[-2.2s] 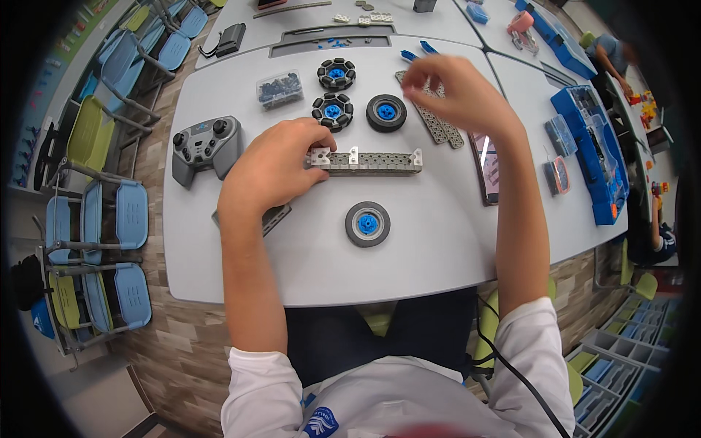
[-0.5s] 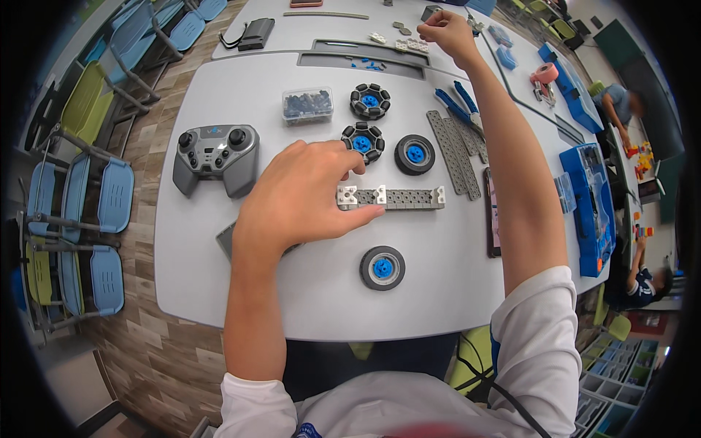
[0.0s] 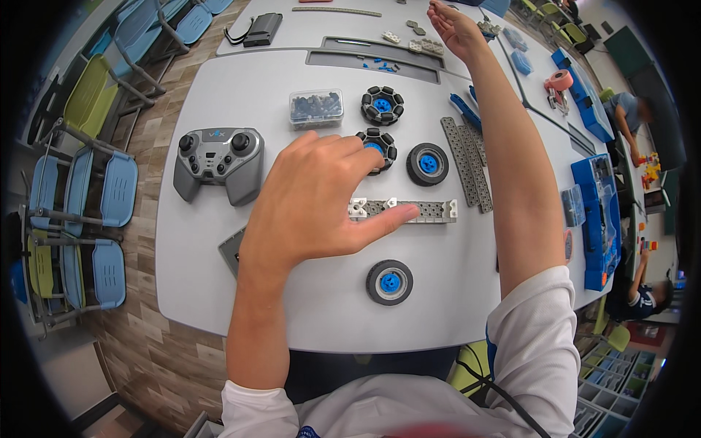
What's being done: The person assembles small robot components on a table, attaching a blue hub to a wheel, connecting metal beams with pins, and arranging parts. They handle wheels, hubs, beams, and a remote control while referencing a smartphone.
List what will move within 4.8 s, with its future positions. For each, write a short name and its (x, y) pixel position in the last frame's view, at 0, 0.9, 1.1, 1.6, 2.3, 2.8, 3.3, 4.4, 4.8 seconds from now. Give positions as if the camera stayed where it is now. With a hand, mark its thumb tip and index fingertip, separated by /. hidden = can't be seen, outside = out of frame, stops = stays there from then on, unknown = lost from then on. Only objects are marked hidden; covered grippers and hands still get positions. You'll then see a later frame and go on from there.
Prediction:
small gray square plate: hidden hidden hidden (420, 113) (415, 118) (415, 118) (415, 118) (421, 111) (419, 249)
left hand: (401, 213)/(370, 170) (404, 212)/(373, 170) (407, 209)/(368, 174) (416, 162)/(381, 138) (308, 125)/(327, 126) (312, 109)/(338, 87) (308, 112)/(333, 85) (329, 138)/(315, 159) (326, 146)/(315, 156)
right hand: (437, 5)/(434, 5) (406, 23)/(416, 21) (403, 23)/(414, 19) (412, 120)/(418, 96) (382, 56)/(376, 52) (388, 58)/(386, 55) (382, 61)/(377, 59) (423, 116)/(425, 96) (418, 255)/(426, 234)

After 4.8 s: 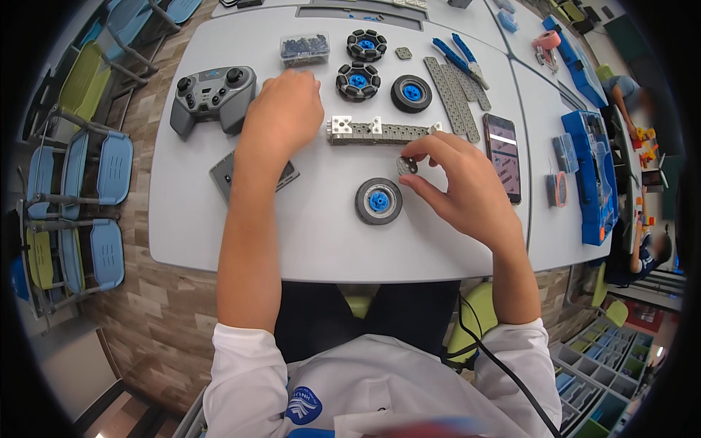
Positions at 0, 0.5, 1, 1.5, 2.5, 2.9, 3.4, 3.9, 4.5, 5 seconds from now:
small gray square plate: (406, 166) (341, 121) (354, 131) (415, 99) (438, 119) (439, 122) (441, 119) (445, 112) (445, 105) (440, 109)
left hand: (315, 84)/(305, 95) (304, 125)/(308, 103) (339, 151)/(338, 123) (335, 155)/(333, 127) (332, 138)/(353, 105) (331, 140)/(364, 96) (332, 143)/(371, 86) (342, 128)/(358, 94) (340, 125)/(350, 89) (338, 128)/(351, 84)
right hand: (407, 176)/(412, 154) (343, 131)/(350, 109) (352, 144)/(361, 122) (409, 114)/(414, 93) (440, 120)/(441, 110) (438, 119)/(441, 113) (441, 118)/(445, 111) (445, 108)/(444, 100) (449, 105)/(442, 92) (443, 106)/(439, 97)

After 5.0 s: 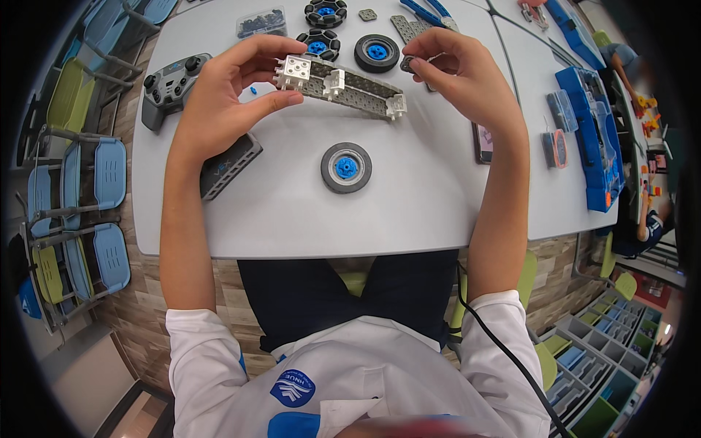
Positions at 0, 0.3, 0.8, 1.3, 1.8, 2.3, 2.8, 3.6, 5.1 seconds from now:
gray beam assembly with white connectors: (342, 88) (342, 85) (342, 87) (347, 84) (351, 71) (339, 52) (314, 53) (291, 19) (276, 33)
small gray square plate: (409, 65) (409, 63) (411, 62) (413, 60) (403, 67) (392, 75) (380, 84) (383, 78) (247, 38)
left hand: (297, 97)/(304, 50) (295, 98)/(304, 50) (291, 97)/(303, 50) (283, 84)/(291, 35) (273, 72)/(276, 21) (261, 45)/(274, 23) (226, 24)/(259, 34) (198, 19)/(254, 26) (215, 30)/(268, 10)

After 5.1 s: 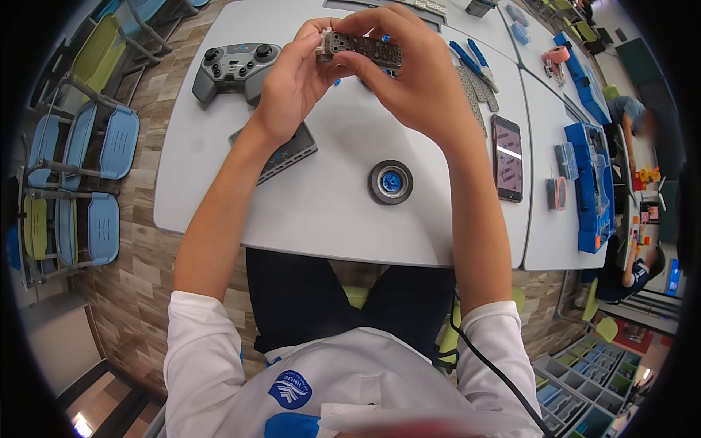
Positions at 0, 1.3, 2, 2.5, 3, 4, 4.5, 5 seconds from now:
gray beam assembly with white connectors: (364, 49) (363, 58) (341, 13) (356, 26) (394, 72) (451, 128) (432, 122) (426, 124)
small gray square plate: (338, 45) (338, 48) hidden hidden hidden (380, 95) (396, 105) (398, 109)
blue connector pin: (337, 82) (337, 82) (337, 82) (336, 83) (357, 90) (404, 106) (414, 107) (413, 110)
left hand: (312, 27)/(356, 25) (336, 39)/(353, 34) (262, 9)/outside (274, 14)/(297, 0) (338, 40)/(351, 35) (390, 98)/(376, 87) (401, 110)/(389, 101) (403, 111)/(391, 105)
right hand: (349, 53)/(352, 29) (342, 62)/(352, 30) (342, 96)/(333, 82) (339, 90)/(333, 84) (391, 140)/(386, 137) (441, 111)/(441, 104) (425, 104)/(422, 98) (430, 111)/(424, 104)

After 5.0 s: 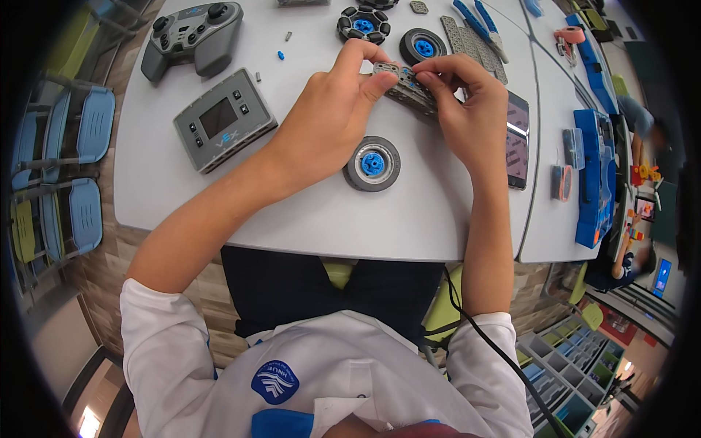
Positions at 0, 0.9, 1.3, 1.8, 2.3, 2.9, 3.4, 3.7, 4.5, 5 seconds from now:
gray beam assembly with white connectors: (422, 95) (441, 125) (441, 125) (427, 92) (415, 96) (410, 95) (414, 126) (410, 130) (397, 149) (393, 153)
small gray square plate: (386, 72) (398, 181) (357, 84) (371, 47) (387, 60) (390, 60) (394, 64) stops
blue connector pin: (280, 55) (280, 55) (330, 60) (406, 78) hidden hidden hidden (407, 89) stops
left hand: (392, 75)/(378, 67) (392, 223)/(409, 138) (369, 113)/(365, 55) (378, 51)/(372, 39) (388, 62)/(383, 56) (390, 62)/(386, 57) (393, 66)/(389, 61) (398, 68)/(391, 64) (397, 70)/(389, 66) (400, 71)/(390, 71)
right hand: (426, 76)/(420, 68) (302, 62)/(307, 52) (328, 65)/(337, 53) (413, 88)/(421, 79) (415, 87)/(418, 78) (415, 86)/(420, 80) (418, 95)/(419, 85) stops

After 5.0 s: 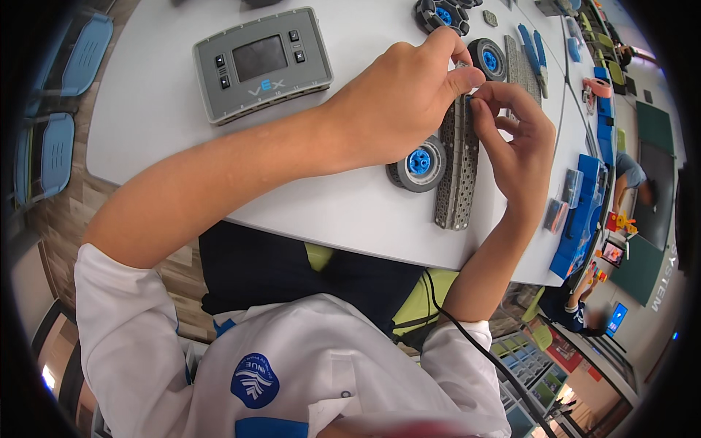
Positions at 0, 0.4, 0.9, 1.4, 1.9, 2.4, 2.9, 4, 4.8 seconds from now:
gray beam assembly with white connectors: (457, 162) (470, 163) (519, 129) (511, 118) (497, 117) (492, 117) (486, 118) (488, 122) hidden
small gray square plate: (464, 69) (467, 72) (466, 93) (464, 99) (465, 103) (468, 104) stops
left hand: (473, 78)/(456, 71) (471, 83)/(459, 70) (460, 104)/(470, 80) (464, 118)/(464, 89) (453, 110)/(467, 89) (453, 111)/(468, 87) (451, 111)/(464, 88) (453, 110)/(469, 100) (449, 111)/(463, 96)
right hand: (474, 104)/(475, 93) (468, 115)/(482, 94) (466, 130)/(485, 89) (470, 115)/(474, 89) (468, 116)/(478, 93) (468, 118)/(479, 97) (468, 118)/(479, 101) (479, 117)/(479, 104) (483, 121)/(474, 110)

